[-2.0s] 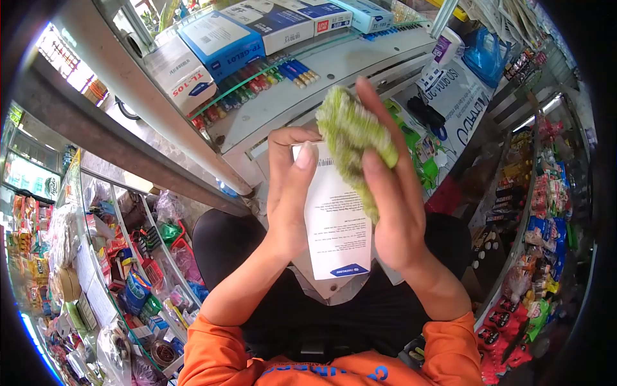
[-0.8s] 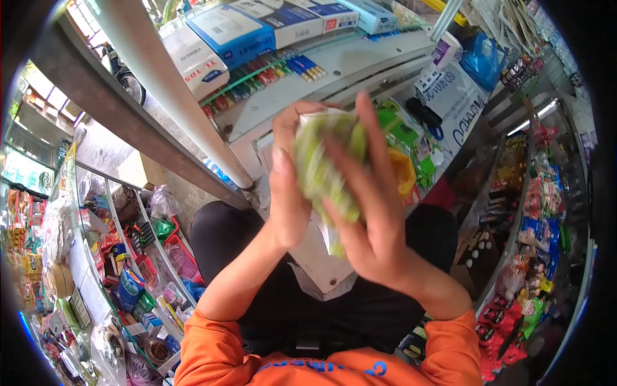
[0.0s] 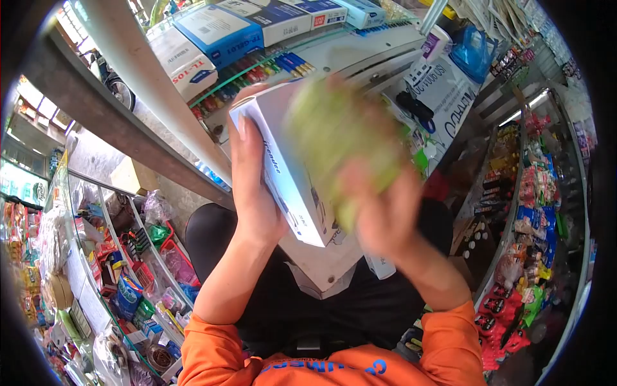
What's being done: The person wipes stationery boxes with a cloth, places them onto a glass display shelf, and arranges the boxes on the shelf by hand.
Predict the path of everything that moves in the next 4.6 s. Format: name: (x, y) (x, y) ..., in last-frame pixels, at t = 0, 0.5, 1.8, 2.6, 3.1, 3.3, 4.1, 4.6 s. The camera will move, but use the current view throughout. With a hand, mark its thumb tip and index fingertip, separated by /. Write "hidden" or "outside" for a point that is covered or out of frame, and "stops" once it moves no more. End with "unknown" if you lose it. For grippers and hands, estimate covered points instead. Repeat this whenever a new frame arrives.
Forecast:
green cleaning cloth: (339, 140) (374, 79) (360, 153) (406, 145) (330, 200) (350, 198) (319, 195) (319, 195)
pastel TL-079 pen box: (287, 162) (323, 172) (334, 174) (348, 161) (288, 157) (296, 159) (343, 171) (475, 21)
left hand: (230, 120)/(264, 92) (264, 121)/(309, 96) (354, 182)/(329, 133) (354, 181)/(309, 147) (239, 128)/(245, 100) (229, 123)/(230, 86) (316, 155)/(311, 118) (331, 152)/(304, 101)
right hand: (357, 164)/(346, 117) (372, 112)/(365, 62) (392, 166)/(376, 124) (468, 127)/(440, 102) (354, 239)/(344, 224) (371, 225)/(365, 201) (365, 189)/(366, 143) (514, 42)/(514, 43)

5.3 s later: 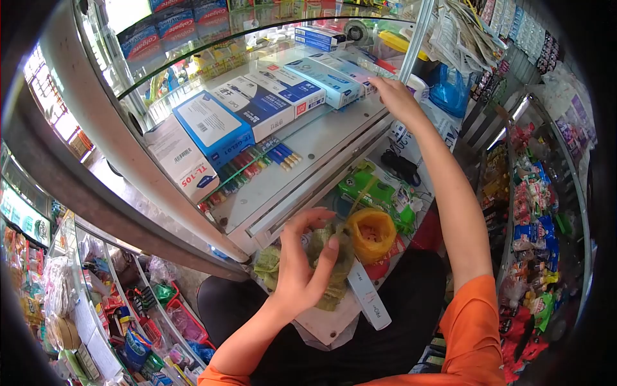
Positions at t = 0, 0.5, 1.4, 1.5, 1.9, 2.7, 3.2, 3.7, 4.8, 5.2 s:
blue and white Vietloi VL-807 pen box: (321, 34) (321, 34) (347, 46) (347, 48) (368, 45) (496, 135) (376, 252) (366, 239) (317, 262) (321, 262)
left hand: (332, 243)/(318, 213) (341, 251)/(331, 216) (341, 242)/(330, 211) (340, 241)/(331, 211) (341, 241)/(334, 214) (348, 250)/(344, 223) (383, 313)/(317, 216) (373, 286)/(324, 218) (350, 262)/(294, 211) (353, 267)/(297, 198)
right hand: (372, 78)/(371, 87) (368, 48)/(365, 49) (356, 60)/(373, 52) (352, 66)/(369, 55) (374, 49)/(392, 28) (502, 74)/(472, 59) (450, 158)/(387, 124) (437, 173)/(380, 142) (339, 212)/(319, 205) (347, 210)/(325, 202)

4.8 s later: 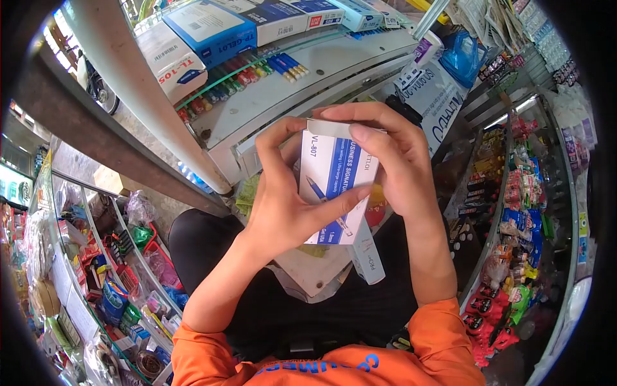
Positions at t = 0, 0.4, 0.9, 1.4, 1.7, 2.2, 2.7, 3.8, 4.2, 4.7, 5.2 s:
green cleaning cloth: (253, 198) (253, 198) (253, 198) (253, 198) (253, 198) (253, 198) (253, 198) (253, 198) (253, 198) (313, 240) (349, 170)
blue and white Vietloi VL-807 pen box: (337, 183) (343, 183) (344, 190) (347, 191) (349, 191) (345, 190) (346, 185) (344, 178) (304, 154) (298, 149) (298, 151)
left hand: (361, 197)/(300, 122) (363, 204)/(308, 104) (366, 205)/(318, 117) (367, 210)/(323, 125) (370, 211)/(328, 124) (370, 211)/(322, 122) (324, 154)/(309, 105) (278, 137)/(318, 125) (254, 122)/(324, 117) (224, 121)/(310, 109) (245, 120)/(314, 113)
right hand: (361, 128)/(336, 117) (369, 128)/(341, 115) (367, 145)/(342, 127) (359, 145)/(354, 134) (363, 146)/(359, 137) (357, 158)/(343, 135) (369, 120)/(355, 111) (390, 116)/(364, 94) (404, 167)/(405, 157) (329, 217)/(332, 186) (358, 196)/(358, 150)

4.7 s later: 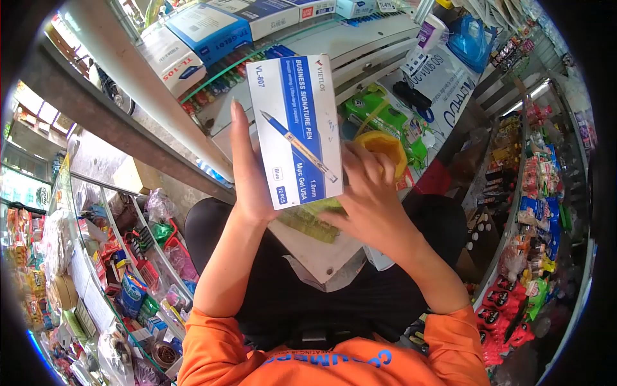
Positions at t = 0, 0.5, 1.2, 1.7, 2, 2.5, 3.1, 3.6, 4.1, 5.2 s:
green cleaning cloth: (310, 218) (310, 132) (321, 68) (344, 144) (428, 108) (465, 146) (376, 160) (371, 193) (443, 90) (393, 116)
blue and white Vietloi VL-807 pen box: (295, 131) (294, 132) (326, 175) (315, 104) (368, 151) (368, 156) (317, 119) (316, 128) (359, 163) (354, 196)
left hand: (223, 110)/(305, 94) (241, 107)/(308, 96) (292, 120)/(336, 107) (239, 103)/(341, 91) (330, 117)/(368, 118) (340, 98)/(370, 126) (239, 142)/(319, 91) (265, 109)/(315, 88) (302, 124)/(362, 122) (348, 193)/(356, 111)
right hand: (332, 200)/(333, 168) (350, 171)/(342, 123) (334, 139)/(309, 79) (338, 200)/(332, 132) (402, 126)/(405, 80) (474, 133)/(456, 102) (356, 196)/(364, 166) (342, 229)/(335, 217) (402, 82)/(407, 50) (377, 135)/(380, 82)

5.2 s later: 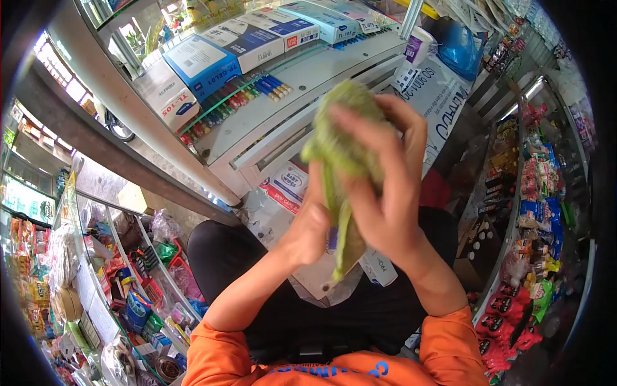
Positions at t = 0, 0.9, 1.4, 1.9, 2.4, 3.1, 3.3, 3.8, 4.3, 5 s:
green cleaning cloth: (345, 150) (391, 176) (398, 184) (390, 184) (367, 188) (354, 198) (348, 179) (316, 163) (395, 120) (355, 183)
blue and white Vietloi VL-807 pen box: (333, 217) (355, 195) (345, 191) (342, 200) (324, 165) (332, 210) (314, 202) (292, 185) (285, 178) (312, 197)
left hand: (318, 216)/(337, 137) (372, 244)/(353, 147) (363, 248)/(351, 145) (357, 255)/(355, 154) (279, 143)/(310, 129) (332, 171)/(340, 141) (308, 164)/(327, 140) (246, 147)/(304, 129) (221, 144)/(308, 130) (274, 143)/(318, 142)
right hand: (350, 161)/(347, 113) (385, 187)/(377, 146) (391, 206)/(386, 166) (391, 196)/(372, 169) (375, 162)/(371, 122) (360, 164)/(363, 115) (360, 141)/(383, 82) (314, 160)/(309, 114) (445, 87)/(443, 63) (360, 190)/(368, 143)

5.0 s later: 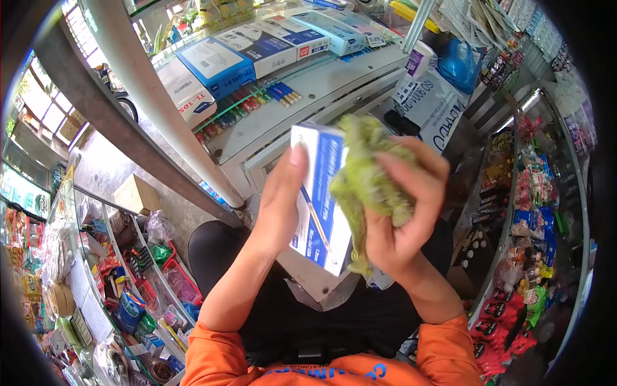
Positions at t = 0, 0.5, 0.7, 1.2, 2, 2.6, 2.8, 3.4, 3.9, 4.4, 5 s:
green cleaning cloth: (368, 183) (367, 212) (361, 193) (349, 179) (356, 192) (334, 192) (320, 208) (338, 212) (328, 173) (336, 176) hidden
blue and white Vietloi VL-807 pen box: (323, 198) (310, 172) (327, 189) (321, 173) (309, 143) (322, 152) (325, 158) (312, 186) (275, 216) (252, 206) (284, 216)
left hand: (291, 146)/(329, 147) (270, 138)/(315, 136) (295, 147)/(329, 149) (332, 191)/(317, 150) (270, 144)/(289, 121) (261, 153)/(309, 128) (279, 162)/(308, 139) (274, 168)/(295, 121) (204, 196)/(292, 129) (184, 178)/(293, 110) (226, 176)/(330, 154)
right hand: (371, 191)/(382, 148) (369, 221)/(403, 186) (351, 206)/(374, 171) (369, 196)/(350, 161) (328, 225)/(308, 217) (321, 190)/(296, 162) (322, 189)/(302, 156) (343, 197)/(346, 116) (333, 129)/(334, 89) (336, 136)/(342, 100) (302, 276)/(280, 200)

